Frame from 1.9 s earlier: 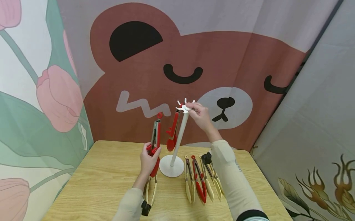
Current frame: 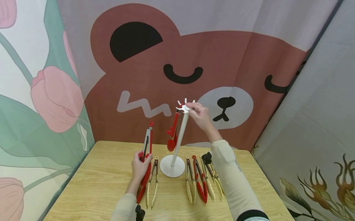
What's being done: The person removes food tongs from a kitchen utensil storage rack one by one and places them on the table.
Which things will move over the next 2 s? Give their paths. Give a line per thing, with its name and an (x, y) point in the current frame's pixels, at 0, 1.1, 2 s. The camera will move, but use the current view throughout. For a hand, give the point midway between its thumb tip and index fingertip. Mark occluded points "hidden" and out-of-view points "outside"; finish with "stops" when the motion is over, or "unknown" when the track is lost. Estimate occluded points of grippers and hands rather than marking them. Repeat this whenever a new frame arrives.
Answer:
red-tipped steel tongs: (146, 154) (140, 159) hidden
left hand: (149, 154) (144, 160) unknown

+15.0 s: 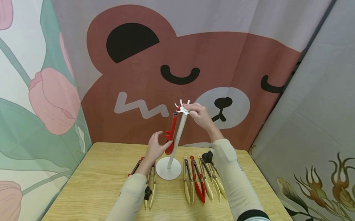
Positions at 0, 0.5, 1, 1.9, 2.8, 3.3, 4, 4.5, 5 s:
red-tipped steel tongs: (172, 131) (172, 131) (172, 131) (169, 134) (165, 135) (165, 134) (162, 134) (158, 137) (156, 139)
left hand: (168, 137) (170, 136) (172, 135) (171, 138) (166, 136) (165, 134) (164, 132) (161, 134) (158, 137)

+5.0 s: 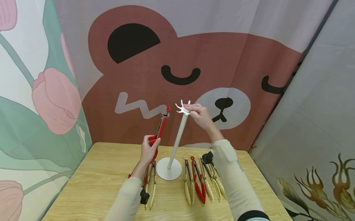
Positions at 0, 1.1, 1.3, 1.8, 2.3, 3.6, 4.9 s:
red-tipped steel tongs: (156, 139) (148, 144) (147, 145) (144, 148) (140, 150) (129, 159) (122, 167)
left hand: (159, 137) (152, 144) (150, 145) (148, 147) (143, 150) (133, 158) (125, 167)

